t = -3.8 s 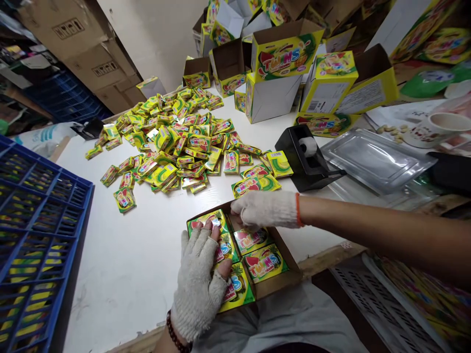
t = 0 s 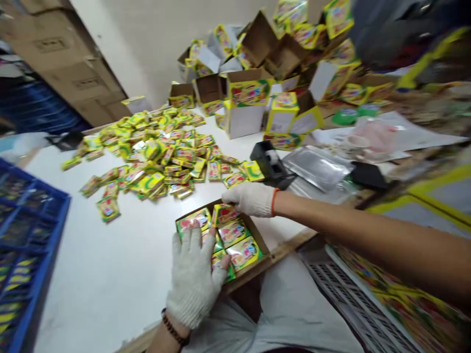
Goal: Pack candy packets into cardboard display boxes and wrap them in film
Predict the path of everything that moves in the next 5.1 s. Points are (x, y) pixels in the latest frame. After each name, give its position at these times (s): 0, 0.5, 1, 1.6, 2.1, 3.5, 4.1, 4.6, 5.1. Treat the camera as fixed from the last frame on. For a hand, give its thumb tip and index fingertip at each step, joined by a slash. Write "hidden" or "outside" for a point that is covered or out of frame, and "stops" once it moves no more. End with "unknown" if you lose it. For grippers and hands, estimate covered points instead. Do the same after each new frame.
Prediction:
yellow-green candy packet: (226, 214) (217, 219) (218, 218) stops
yellow-green candy packet: (235, 180) (235, 180) (235, 180) (235, 180) (232, 183) hidden (240, 223) (242, 248) (241, 250)
left hand: (222, 253)/(210, 229) (221, 253)/(210, 228) (224, 253)/(210, 229) (224, 255)/(211, 231) (181, 191)/(183, 187) (242, 208)/(242, 208) (236, 277)/(225, 241) (231, 273)/(219, 238) (233, 273)/(220, 238)
right hand: (234, 204)/(229, 206) (224, 216)/(222, 215) (218, 215)/(216, 214) (226, 228)/(217, 224) (241, 194)/(227, 190) unknown

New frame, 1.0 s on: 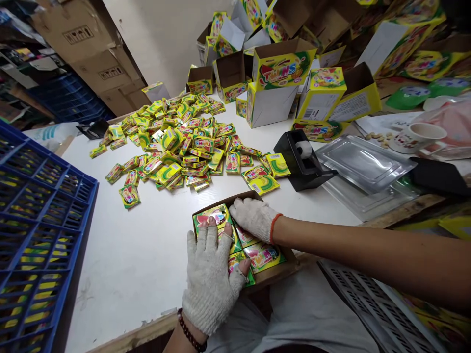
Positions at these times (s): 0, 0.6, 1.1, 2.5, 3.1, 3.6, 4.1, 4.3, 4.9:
yellow-green candy packet: (263, 183) (263, 183) (255, 178) hidden (271, 230) (266, 253) (264, 254) (265, 254) (261, 243)
left hand: (244, 255)/(229, 227) (244, 257)/(230, 230) (200, 185)/(202, 180) (268, 209)/(269, 208) (257, 283)/(245, 242) (251, 276)/(239, 238) (254, 277)/(240, 237) stops
right hand: (238, 212)/(234, 210) (246, 227)/(236, 221) (264, 190)/(248, 185) unknown

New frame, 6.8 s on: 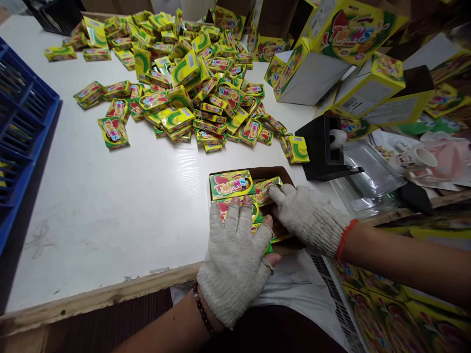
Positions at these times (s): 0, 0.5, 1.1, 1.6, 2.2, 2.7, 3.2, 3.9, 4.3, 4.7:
yellow-green candy packet: (265, 188) (265, 188) (265, 188) (265, 188) (265, 192) (269, 187) (278, 187) (295, 186) hidden hidden
yellow-green candy packet: (298, 149) (298, 149) (298, 149) (298, 149) (298, 149) (298, 149) (298, 149) (303, 136) (300, 169) (273, 177)
left hand: (280, 255)/(270, 218) (281, 257)/(269, 216) (280, 255)/(268, 216) (279, 253)/(268, 216) (279, 254)/(269, 218) (279, 254)/(268, 216) (278, 257)/(268, 216) (287, 187)/(264, 155) (286, 178)/(283, 171) (271, 231)/(250, 195)
right hand: (276, 205)/(271, 194) (277, 222)/(277, 219) (291, 236)/(273, 222) (280, 225)/(270, 221) (273, 203)/(265, 200) (274, 201)/(262, 195) (267, 198)/(260, 193) (319, 125)/(319, 112) (335, 156)/(318, 156) unknown

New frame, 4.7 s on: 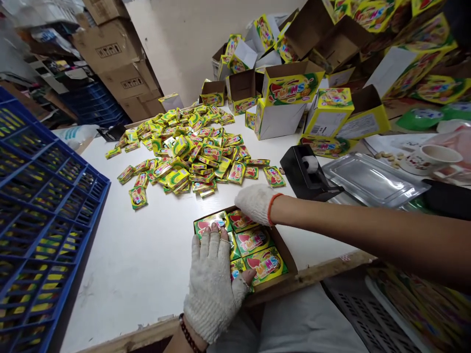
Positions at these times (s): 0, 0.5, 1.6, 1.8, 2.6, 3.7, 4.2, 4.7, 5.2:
yellow-green candy packet: (274, 176) (274, 176) (264, 189) (265, 179) (260, 273) (266, 270) stops
yellow-green candy packet: hidden hidden hidden (205, 176) (228, 242) (248, 218) (253, 243) (246, 245) (246, 245)
yellow-green candy packet: hidden hidden hidden hidden (163, 203) (163, 203) (176, 200) (213, 199) (241, 208)

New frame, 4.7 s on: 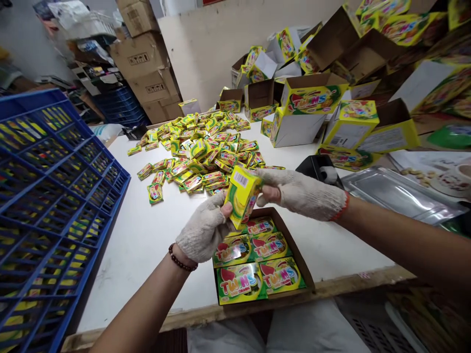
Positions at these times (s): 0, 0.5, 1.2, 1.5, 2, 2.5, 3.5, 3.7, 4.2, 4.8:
yellow-green candy packet: (241, 196) (262, 209) (253, 224) (250, 224) (253, 224) (262, 224) stops
yellow-green candy packet: hidden hidden hidden (215, 181) (217, 178) (254, 206) (293, 272) (287, 276) (281, 278) (282, 274)
yellow-green candy packet: hidden hidden hidden hidden hidden hidden (216, 183) (217, 181) (219, 184) (250, 226)
left hand: (241, 205)/(243, 198) (238, 205)/(243, 217) (241, 239)/(239, 221) (232, 210)/(231, 208) (217, 189)/(211, 180) (248, 217)/(245, 196) (211, 194)/(209, 191) (217, 189)/(214, 185) (221, 186)/(213, 185) (252, 243)/(240, 223)
right hand: (255, 190)/(238, 183) (267, 200)/(265, 204) (260, 222)/(257, 221) (260, 227)/(253, 224) (263, 234)/(254, 230) (253, 193)/(255, 181) (294, 254)/(292, 263) (283, 261)/(281, 269) (295, 282)/(269, 259) (295, 272)/(275, 263)

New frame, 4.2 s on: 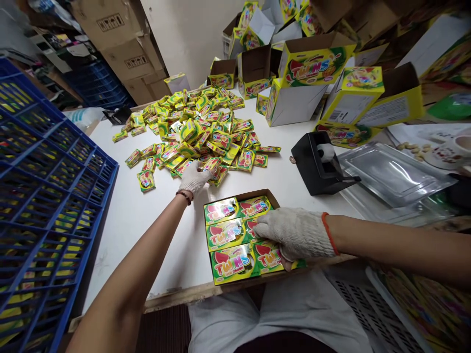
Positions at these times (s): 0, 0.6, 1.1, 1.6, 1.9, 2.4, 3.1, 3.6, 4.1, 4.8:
yellow-green candy packet: (275, 256) (276, 252) (278, 244) (275, 256) (272, 255) (276, 253) stops
yellow-green candy packet: (211, 168) (243, 209) (235, 205) (230, 204) (233, 204) (253, 202) (247, 208) (253, 205) (252, 190) (256, 206)
left hand: (214, 170)/(206, 169) (245, 226)/(234, 206) (233, 219)/(226, 203) (229, 217)/(224, 203) (232, 217)/(225, 204) (249, 222)/(232, 192) (208, 181)/(205, 176) (222, 175)/(215, 170) (236, 214)/(226, 196) (265, 227)/(259, 218)
right hand: (288, 258)/(264, 239) (288, 250)/(269, 242) (294, 230)/(277, 232) (284, 245)/(267, 242) (264, 239)/(263, 241) (260, 201)/(255, 181) (264, 222)/(255, 222) (261, 207)/(255, 202) (261, 186)/(251, 184) (259, 205)/(255, 208)

